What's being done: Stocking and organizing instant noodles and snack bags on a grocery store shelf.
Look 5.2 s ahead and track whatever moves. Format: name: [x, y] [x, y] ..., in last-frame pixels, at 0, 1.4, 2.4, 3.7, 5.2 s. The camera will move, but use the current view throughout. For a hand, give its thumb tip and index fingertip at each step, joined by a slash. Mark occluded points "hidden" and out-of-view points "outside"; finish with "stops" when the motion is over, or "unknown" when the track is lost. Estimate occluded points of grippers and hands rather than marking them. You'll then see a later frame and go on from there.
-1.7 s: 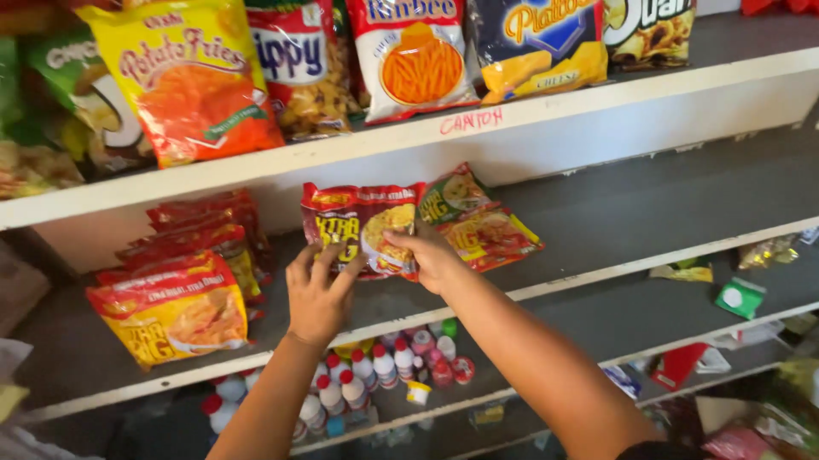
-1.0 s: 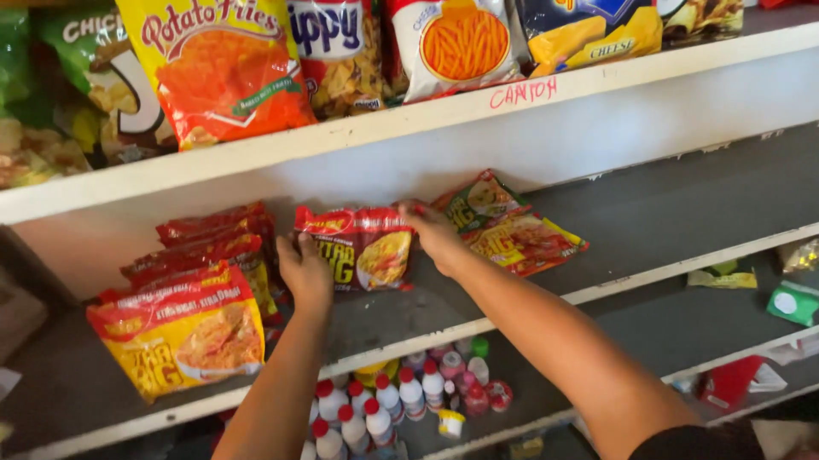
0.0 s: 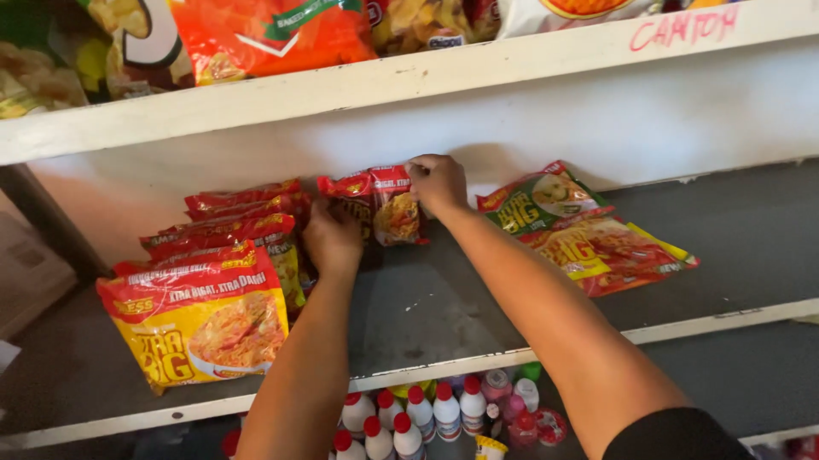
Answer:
dark brown and red Xtra Big noodle pack: [375, 207] [353, 208] [367, 181] stops
yellow and red cheesy Xtra Big noodle pack: [608, 253] [608, 253] [583, 235] [514, 341] [378, 210]
left hand: [335, 209]/[325, 201] [388, 248]/[348, 203] [553, 229]/[539, 231] [461, 349]/[433, 359] [353, 220]/[332, 203]
right hand: [408, 166]/[406, 166] [402, 258]/[406, 240] [635, 216]/[663, 166] [616, 284]/[604, 320] [418, 194]/[420, 220]

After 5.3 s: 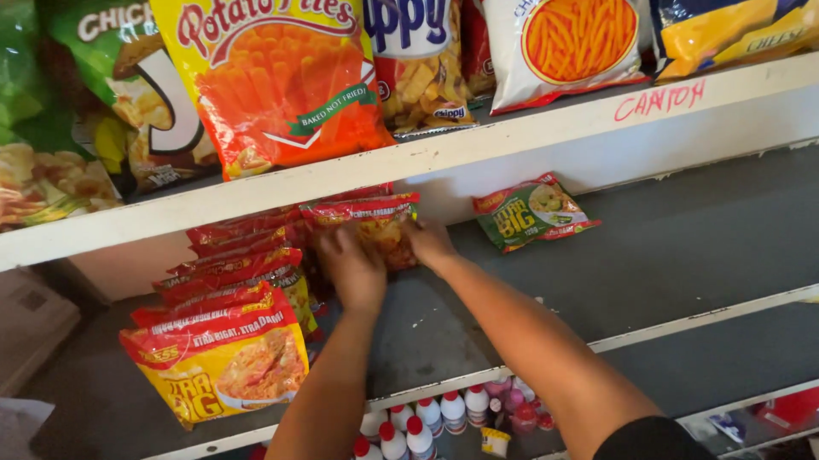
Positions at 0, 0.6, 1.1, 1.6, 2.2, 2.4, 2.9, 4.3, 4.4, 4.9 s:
yellow and red cheesy Xtra Big noodle pack: [367, 227] [362, 220] [384, 225] [384, 225] [384, 225] [384, 225] [384, 225] hidden hidden hidden
green Xtra Big noodle pack: [531, 212] [531, 212] [531, 212] [531, 212] [531, 268] [535, 291] [513, 347] [364, 250] [370, 252] [373, 255]
left hand: [365, 247]/[346, 224] [373, 250]/[348, 222] [439, 268]/[423, 243] [518, 224]/[492, 233] [520, 283]/[515, 280] [522, 333]/[511, 333] [517, 409]/[469, 361] [388, 287]/[365, 252] [381, 283]/[364, 252] [385, 288]/[381, 253]
right hand: [402, 217]/[401, 234] [383, 253]/[385, 220] [463, 247]/[457, 229] [593, 254]/[597, 241] [581, 241]/[581, 232] [589, 254]/[584, 233] [583, 339]/[578, 294] [376, 237]/[378, 222] [376, 236]/[380, 222] [401, 226]/[402, 223]

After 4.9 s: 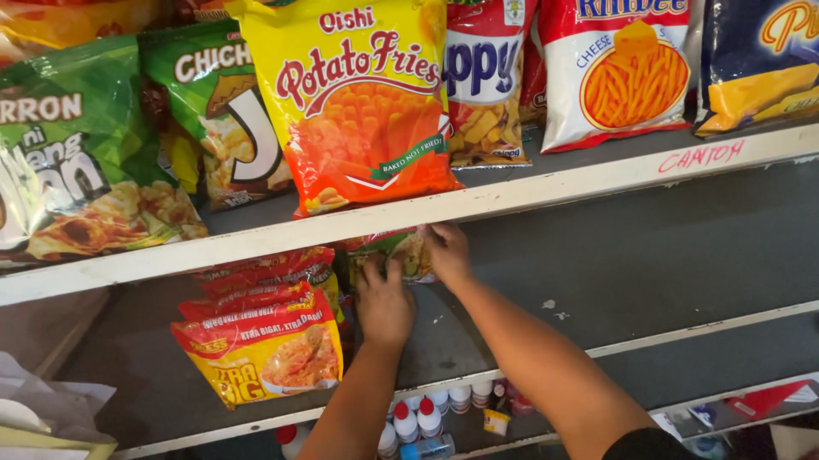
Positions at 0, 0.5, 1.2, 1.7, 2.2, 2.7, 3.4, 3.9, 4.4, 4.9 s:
green Xtra Big noodle pack: [390, 253] [387, 254] [360, 231] stops
orange Pancit Canton noodle pack: hidden hidden hidden hidden hidden hidden hidden outside [433, 395] [429, 310]
left hand: [402, 288]/[400, 253] [411, 292]/[406, 270] outside outside outside unknown
right hand: [420, 226]/[421, 222] [444, 218]/[446, 211] [106, 236]/outside outside outside outside outside outside/[358, 341] [475, 399]/[466, 350] [462, 290]/[456, 276]

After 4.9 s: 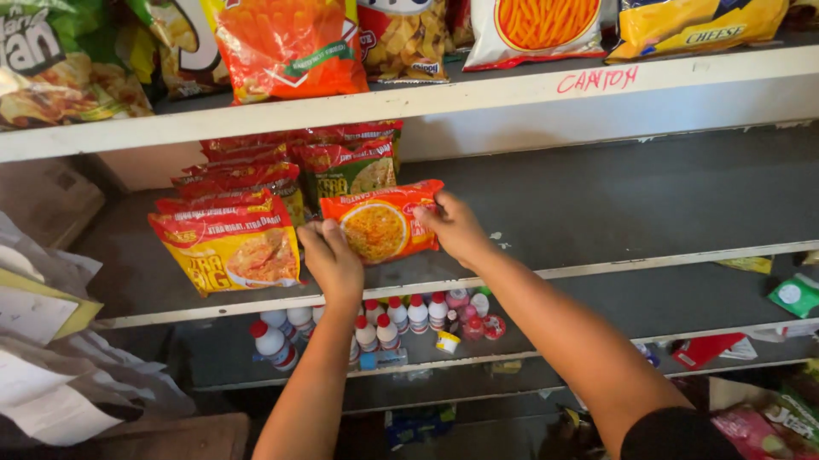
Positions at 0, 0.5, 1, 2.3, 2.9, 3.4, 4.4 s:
orange Pancit Canton noodle pack: [383, 222] [352, 196] [356, 199] hidden [338, 204] stops
left hand: [329, 220]/[328, 232] [374, 233]/[344, 199] [375, 235]/[346, 199] [227, 156]/[206, 132] outside outside outside
right hand: [416, 210]/[413, 200] [378, 194]/[385, 180] [388, 214]/[396, 212] [266, 168]/[253, 132] outside outside unknown

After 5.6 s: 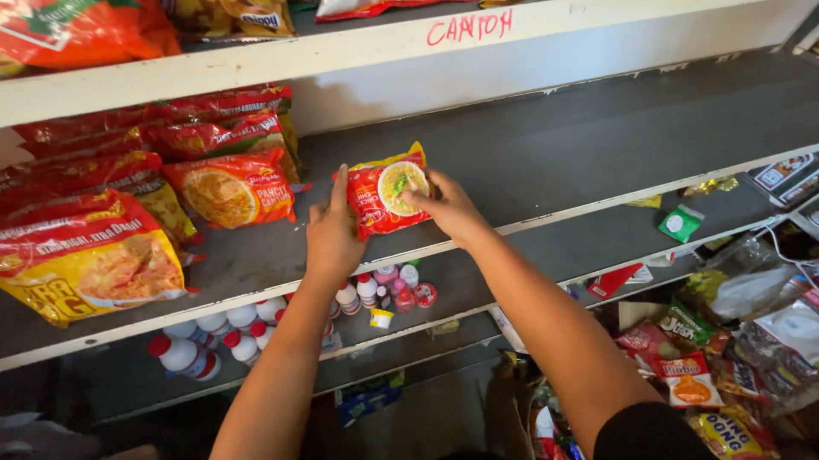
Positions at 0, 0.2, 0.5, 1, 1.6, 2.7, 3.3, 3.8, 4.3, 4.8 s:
red Lucky Me noodle pack: [388, 195] [383, 193] [377, 188] [346, 213] [248, 230] [209, 207] [231, 201] stops
yellow Lucky Me noodle pack: [399, 158] [397, 153] [389, 164] [389, 164] [389, 164] [389, 164] [385, 174] [385, 188] [358, 199] [268, 222]
left hand: [371, 234]/[337, 167] [360, 225]/[339, 167] [363, 215]/[323, 167] [331, 209]/[342, 192] [193, 241]/[199, 238] [221, 243]/[206, 212] [353, 190]/[330, 168] [350, 183]/[332, 148] [296, 189]/[295, 173] [198, 224]/[207, 207]
right hand: [406, 193]/[405, 174] [403, 193]/[403, 174] [393, 195]/[411, 163] [332, 230]/[326, 177] [294, 204]/[291, 214] [260, 195]/[261, 179] [403, 184]/[423, 164] [415, 181]/[416, 160] [404, 184]/[404, 186] [326, 222]/[331, 215]

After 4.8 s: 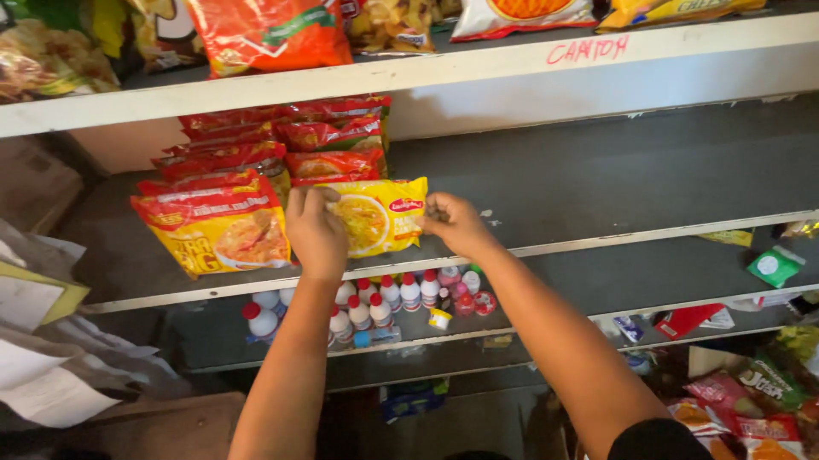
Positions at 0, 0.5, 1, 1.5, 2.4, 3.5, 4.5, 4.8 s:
yellow Lucky Me noodle pack: [374, 216] [356, 204] [356, 207] [354, 236] stops
left hand: [320, 211]/[330, 197] [351, 225]/[343, 189] [348, 229]/[346, 203] [333, 229]/[334, 203] outside unknown
right hand: [417, 222]/[421, 217] [384, 210]/[388, 205] [387, 219]/[392, 206] [361, 199]/[362, 179] outside outside outside outside

